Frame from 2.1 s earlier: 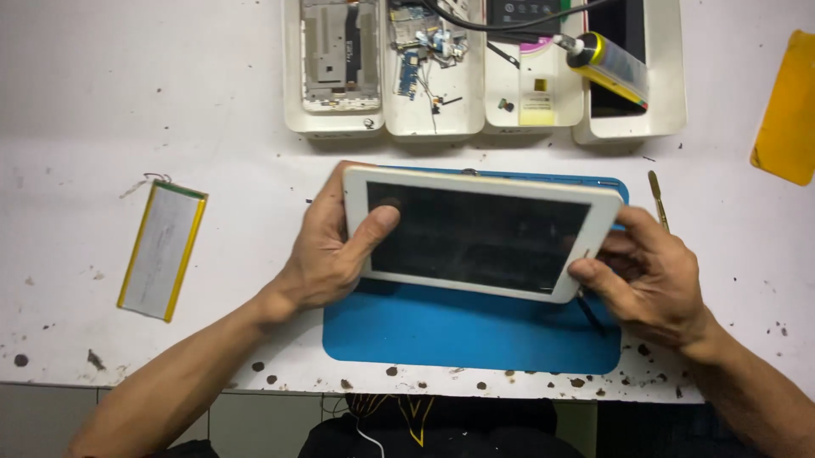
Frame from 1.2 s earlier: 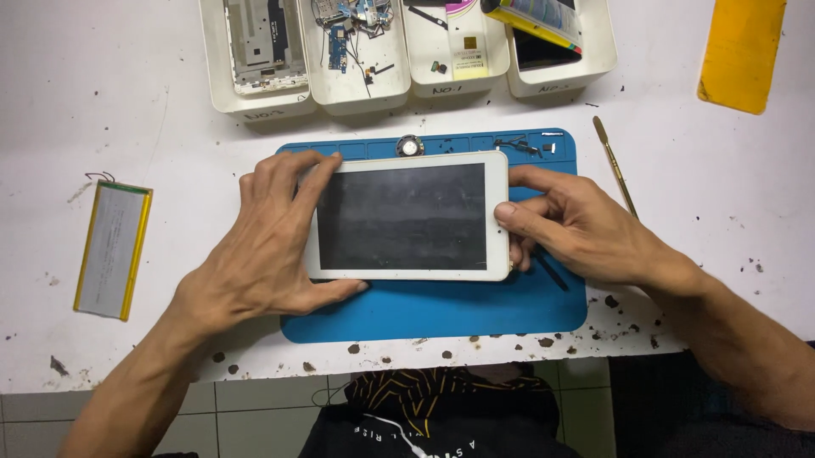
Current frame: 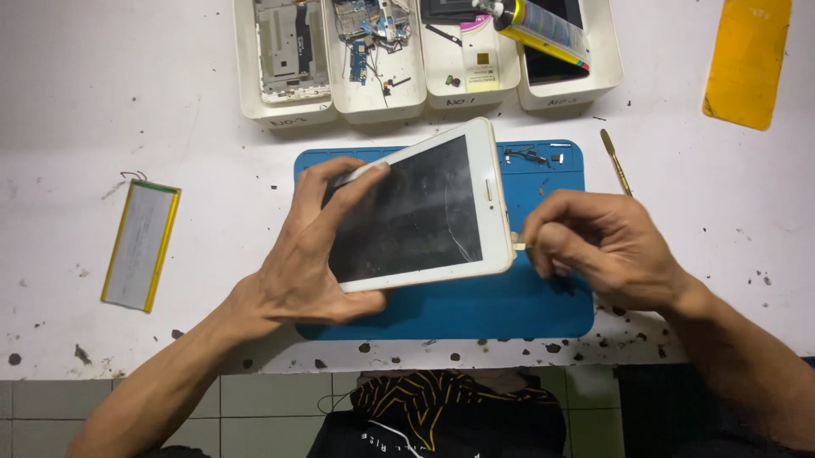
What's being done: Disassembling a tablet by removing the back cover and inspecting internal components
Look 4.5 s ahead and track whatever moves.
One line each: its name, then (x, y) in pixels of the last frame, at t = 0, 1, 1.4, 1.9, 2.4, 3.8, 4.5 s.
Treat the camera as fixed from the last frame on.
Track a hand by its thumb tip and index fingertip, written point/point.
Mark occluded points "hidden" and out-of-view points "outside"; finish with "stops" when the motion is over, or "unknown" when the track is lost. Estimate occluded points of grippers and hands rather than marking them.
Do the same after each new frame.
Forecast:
white tablet with gold back: (414, 211) (418, 233) (428, 245) (421, 249) (439, 237) stops
left hand: (379, 291)/(383, 171) (369, 223)/(382, 187) (386, 231)/(396, 191) (374, 223)/(382, 181) (350, 310)/(356, 195) (345, 281)/(363, 217) (345, 279)/(363, 220)
right hand: (538, 233)/(527, 244) (499, 270)/(498, 210) (501, 255)/(518, 240) (492, 267)/(500, 199) (509, 301)/(495, 179) (384, 253)/(398, 253) (391, 255)/(402, 242)

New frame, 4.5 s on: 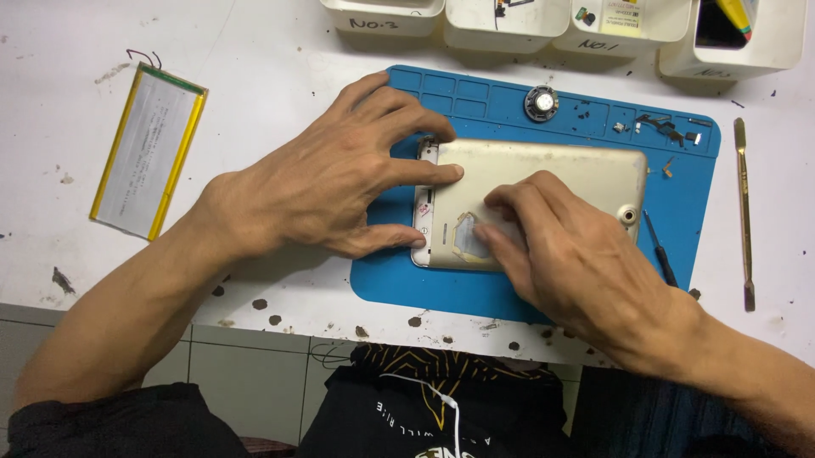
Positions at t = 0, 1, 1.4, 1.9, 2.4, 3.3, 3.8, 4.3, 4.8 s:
left hand: (422, 246)/(457, 177) (418, 244)/(453, 173) (417, 246)/(456, 172) (417, 243)/(455, 171) (420, 244)/(455, 174) (437, 270)/(470, 172) stops
right hand: (482, 226)/(498, 212) (479, 217)/(489, 212) (484, 235)/(486, 203) (465, 218)/(485, 216) (473, 229)/(489, 222) (473, 222)/(490, 222) (476, 229)/(491, 227) (481, 242)/(495, 238) (492, 245)/(492, 234)

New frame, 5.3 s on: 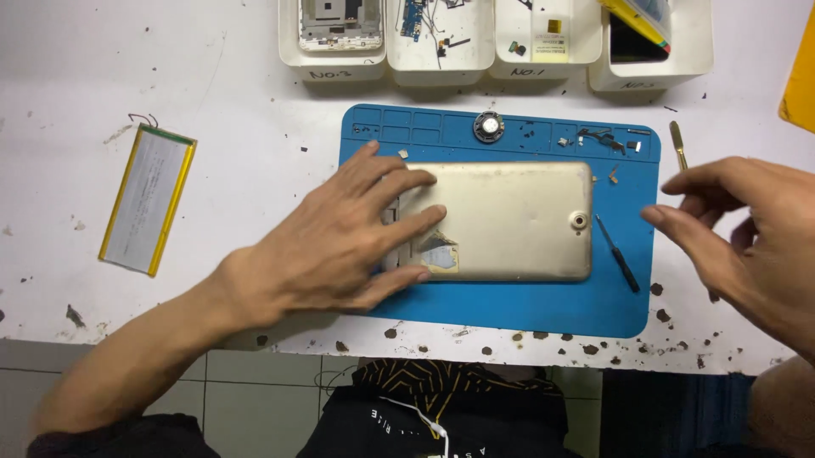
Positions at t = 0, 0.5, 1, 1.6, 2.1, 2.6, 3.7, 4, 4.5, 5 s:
brass metal spudger: (684, 165) (684, 165) (715, 216) (694, 223) (653, 230) (566, 161) (509, 126) (506, 132) (474, 184) (520, 208)
left hand: (428, 276)/(441, 210) (428, 243)/(440, 242) (422, 245)/(438, 246) (441, 283)/(436, 252) (447, 263)/(430, 251) (440, 263)/(432, 254) stops
right hand: (641, 216)/(659, 192) (678, 250)/(697, 230) (717, 239)/(715, 229) (692, 257)/(704, 239) (715, 229)/(700, 213) (595, 125)/(585, 133) (485, 147)/(500, 142) (480, 157)/(496, 151) (517, 205)/(462, 168) (511, 233)/(449, 213)

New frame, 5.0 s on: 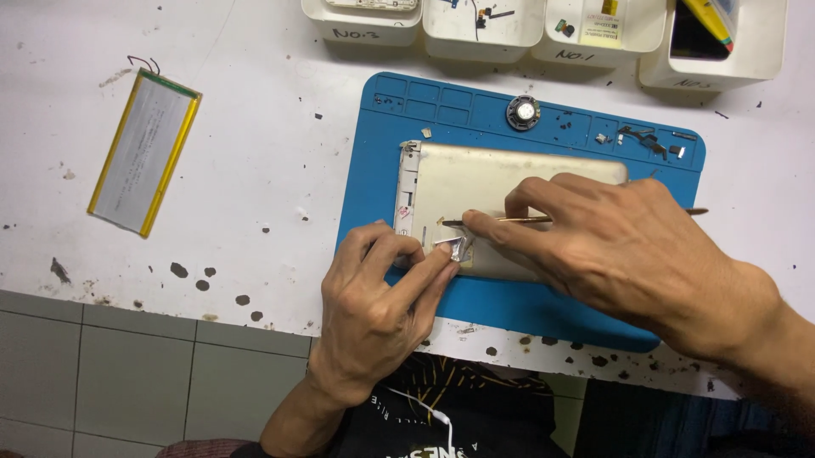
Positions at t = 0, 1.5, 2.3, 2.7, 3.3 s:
brass metal spudger: (560, 218) (525, 243) (524, 247) stops
right hand: (532, 237)/(468, 209) (538, 268)/(469, 215) (540, 270)/(466, 216) stops

